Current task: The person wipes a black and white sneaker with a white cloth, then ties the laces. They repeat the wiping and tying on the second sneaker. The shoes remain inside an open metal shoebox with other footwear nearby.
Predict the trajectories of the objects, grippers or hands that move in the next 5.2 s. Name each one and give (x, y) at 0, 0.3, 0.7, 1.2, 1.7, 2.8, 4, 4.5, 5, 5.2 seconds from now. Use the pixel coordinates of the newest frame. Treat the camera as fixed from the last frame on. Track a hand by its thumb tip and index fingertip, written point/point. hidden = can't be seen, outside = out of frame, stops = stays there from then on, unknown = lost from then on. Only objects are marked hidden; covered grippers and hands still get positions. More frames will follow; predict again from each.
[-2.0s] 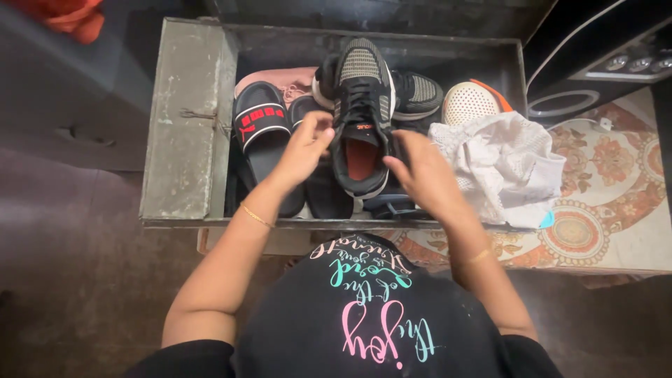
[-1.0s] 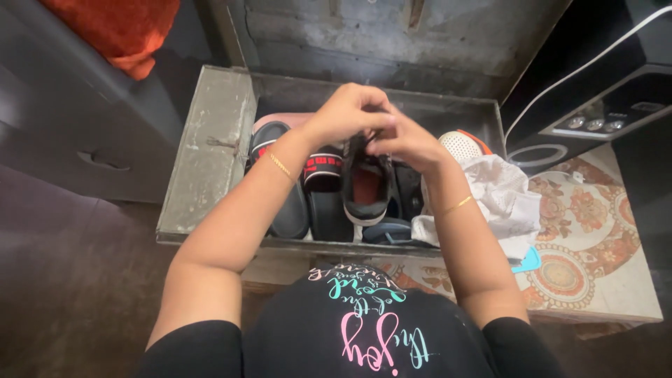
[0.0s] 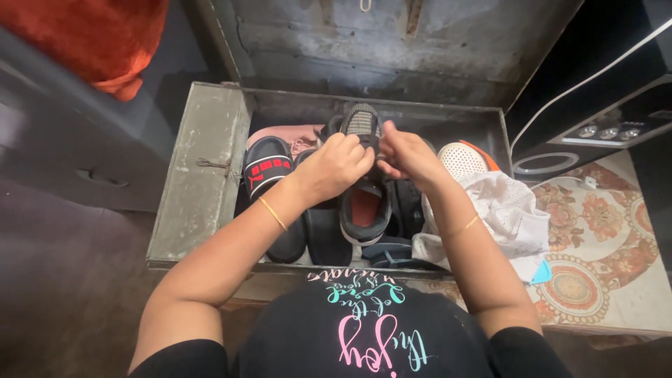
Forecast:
black and grey sneaker: (364, 178) (364, 173) (361, 174) (363, 175) (367, 180) (362, 182) (372, 226) (372, 222) (369, 224) (367, 218)
left hand: (360, 171)/(369, 151) (357, 159)/(357, 156) (353, 157)/(355, 157) (325, 153)/(327, 140) (366, 176)/(371, 167) (372, 157)/(364, 149) (379, 205)/(377, 172) (360, 201)/(367, 185) (358, 186)/(360, 190) (359, 188)/(361, 191)
right hand: (385, 130)/(392, 153) (360, 184)/(363, 160) (411, 139)/(390, 136) (437, 161)/(430, 170) (426, 157)/(441, 171) (374, 171)/(369, 182) (380, 182)/(375, 204) (384, 179)/(381, 184) (362, 207)/(366, 194) (368, 200)/(370, 190)

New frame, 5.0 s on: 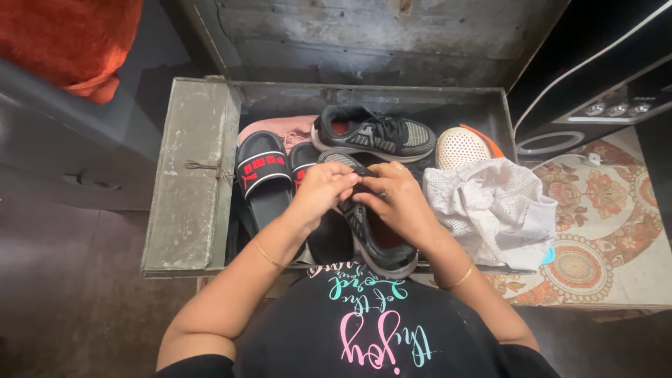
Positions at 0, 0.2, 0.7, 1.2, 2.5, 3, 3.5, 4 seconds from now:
black and grey sneaker: (368, 218) (365, 213) (346, 200) (345, 203) (351, 212) (351, 212) (351, 212) (452, 160)
black and grey sneaker: (374, 133) (374, 133) (374, 133) (374, 133) (376, 137) (359, 117) (290, 177) (359, 149)
white mesh cloth: (494, 210) (494, 210) (494, 210) (494, 210) (494, 210) (480, 214) (423, 271) (487, 241)
left hand: (355, 176)/(357, 180) (356, 179)/(358, 181) (330, 193)/(328, 181) (328, 192)/(326, 186) (350, 134)/(347, 114) (343, 128)/(336, 116) (274, 217)/(252, 201) (332, 198)/(317, 178)
right hand: (359, 199)/(363, 184) (366, 192)/(367, 180) (400, 186)/(400, 193) (394, 181)/(393, 190) (442, 187)/(443, 169) (509, 199)/(525, 184) (452, 269)/(414, 230) (474, 234)/(480, 208)

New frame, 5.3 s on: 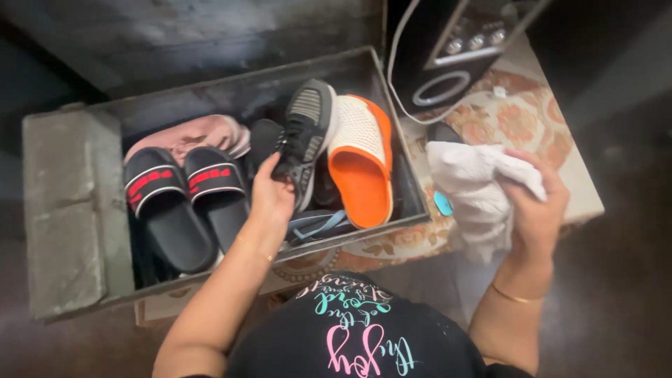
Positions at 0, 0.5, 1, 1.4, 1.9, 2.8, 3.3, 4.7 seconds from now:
black and grey sneaker: (304, 142) (287, 165) (294, 162) (265, 183) (262, 193) (290, 148) (268, 171) (232, 152)
white mesh cloth: (479, 194) (299, 161) (253, 196) (296, 152) (303, 163) (235, 206) (255, 166) (260, 162)
left hand: (276, 156)/(280, 156) (296, 187)/(297, 173) (245, 194)/(269, 170) (232, 194)/(260, 174) (210, 202)/(261, 174) (300, 212)/(306, 197) (305, 194)/(305, 198) (164, 190)/(222, 163)
right hand: (497, 178)/(507, 154) (306, 175)/(317, 134) (252, 194)/(254, 183) (294, 132)/(293, 120) (307, 148)/(299, 134) (223, 223)/(208, 211) (257, 178)/(244, 161) (261, 184)/(255, 168)

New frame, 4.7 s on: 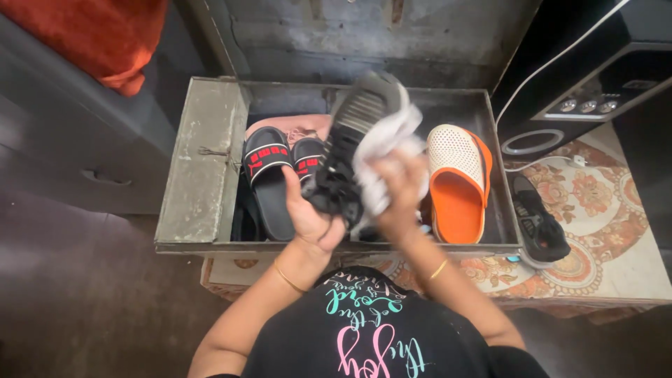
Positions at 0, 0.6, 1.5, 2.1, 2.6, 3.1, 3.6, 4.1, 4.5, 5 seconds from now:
black and grey sneaker: (349, 147) (354, 146) (313, 135) (330, 140) (331, 138) (329, 158) (331, 160) (328, 157) (365, 120) (373, 141)
white mesh cloth: (386, 155) (392, 163) (371, 212) (376, 199) (372, 213) (364, 208) (411, 146) (382, 195) (418, 153) (409, 156)
left hand: (282, 168)/(337, 155) (317, 177)/(340, 167) (277, 166)/(295, 144) (296, 172)/(316, 154) (322, 169)/(335, 165) (334, 159)/(331, 135) (336, 146)/(341, 140) (363, 161)/(354, 156) (392, 173)/(373, 155) (366, 128)/(368, 79)
right hand: (368, 179)/(371, 163) (368, 176)/(376, 158) (352, 241)/(344, 214) (354, 224)/(354, 191) (349, 192)/(359, 170) (365, 171)/(369, 155) (432, 125)/(444, 116) (354, 201)/(352, 196) (352, 193)/(346, 183) (358, 147)/(355, 131)

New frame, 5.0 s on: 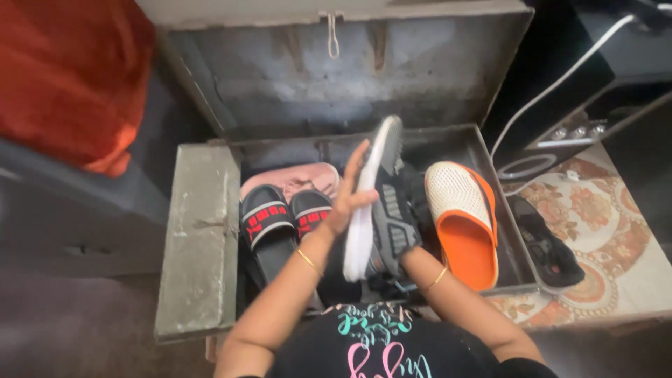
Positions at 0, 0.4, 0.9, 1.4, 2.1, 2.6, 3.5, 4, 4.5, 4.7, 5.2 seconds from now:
black and grey sneaker: (380, 202) (369, 196) (350, 182) (360, 187) (326, 183) (354, 197) (347, 188) (342, 194) (348, 197) (349, 196) (355, 199)
white mesh cloth: (415, 206) (407, 212) (396, 222) (392, 228) (388, 236) (410, 271) (424, 268) (424, 257) stops
left hand: (375, 198)/(368, 145) (362, 192)/(353, 142) (335, 183)/(337, 129) (341, 182)/(348, 152) (304, 188)/(326, 170) (326, 195)/(349, 182) (315, 178)/(330, 171) (367, 206)/(348, 201) (353, 199)/(352, 195) (364, 204)/(355, 204) (306, 181)/(309, 184)
right hand: (363, 205)/(357, 188) (361, 187)/(357, 168) (349, 235)/(333, 210) (340, 177)/(332, 166) (355, 250)/(351, 246) (385, 259)/(397, 262) (374, 222)/(365, 185) (364, 220)/(363, 197) (377, 196)/(371, 187) (378, 193)/(371, 188) (457, 151)/(448, 153)

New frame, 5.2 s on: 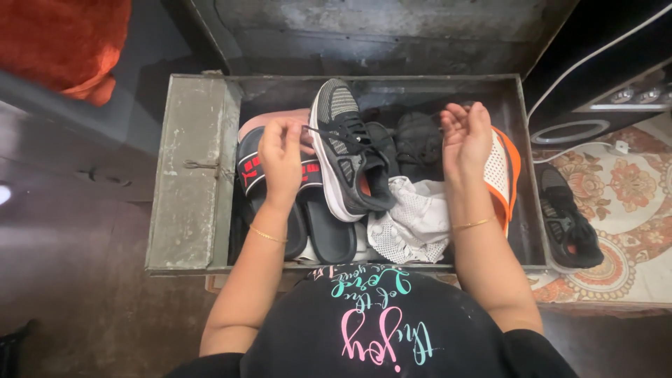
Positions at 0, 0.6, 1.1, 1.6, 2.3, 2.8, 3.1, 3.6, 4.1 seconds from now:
black and grey sneaker: (350, 150) (351, 155) (355, 168) (361, 165) (357, 159) (348, 144) (366, 113) (372, 124) (373, 124)
left hand: (296, 125)/(300, 128) (366, 154)/(361, 149) (324, 141)/(329, 134) (313, 126)/(264, 98) (373, 159)/(349, 150) (337, 152)/(326, 154) (347, 133)/(328, 93) (348, 142)/(326, 105) (370, 159)/(376, 135)
right hand: (479, 105)/(467, 106) (380, 159)/(378, 145) (425, 129)/(416, 135) (414, 136)/(429, 117) (375, 159)/(382, 159) (375, 141)/(376, 139) (400, 124)/(401, 122) (406, 131)/(408, 128) (399, 133)/(400, 129)

